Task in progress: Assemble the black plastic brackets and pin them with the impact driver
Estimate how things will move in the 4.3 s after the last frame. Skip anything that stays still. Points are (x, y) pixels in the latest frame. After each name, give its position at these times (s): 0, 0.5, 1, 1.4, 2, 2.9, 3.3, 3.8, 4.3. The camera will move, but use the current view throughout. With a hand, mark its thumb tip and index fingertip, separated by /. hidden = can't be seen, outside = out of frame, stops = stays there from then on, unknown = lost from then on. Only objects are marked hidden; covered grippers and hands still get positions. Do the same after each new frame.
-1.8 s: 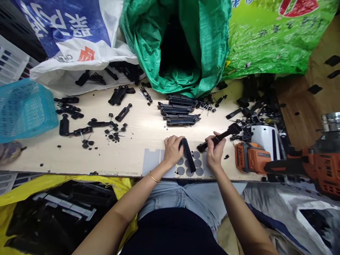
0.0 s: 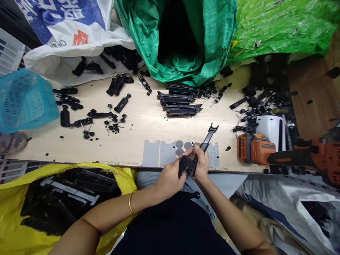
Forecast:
black hinged plastic bracket: (185, 167) (186, 166) (187, 168) (174, 142) (178, 140) (179, 135) (180, 135) (183, 138) (183, 140)
black forked plastic arm: (206, 142) (206, 143) (208, 146) (200, 141) (204, 143) (205, 151) (206, 152) (211, 149) (213, 148)
small metal pin with black cap: hidden hidden hidden hidden hidden (203, 123) (196, 140) (200, 143) hidden
small metal pin with black cap: hidden hidden hidden hidden hidden (135, 112) (165, 119) hidden hidden
left hand: (183, 170)/(185, 165) (184, 171)/(184, 163) (182, 172)/(185, 162) (171, 141)/(178, 138) (178, 137)/(186, 136) (137, 114)/(137, 109) (165, 121)/(165, 118) (169, 132)/(172, 130) (168, 136)/(169, 134)
right hand: (194, 142)/(189, 152) (196, 142)/(190, 153) (200, 145)/(197, 154) (198, 149)/(201, 158) (217, 104)/(220, 101) (203, 121)/(207, 117) (199, 139)/(197, 137) (197, 142)/(195, 139) (198, 150)/(198, 138)

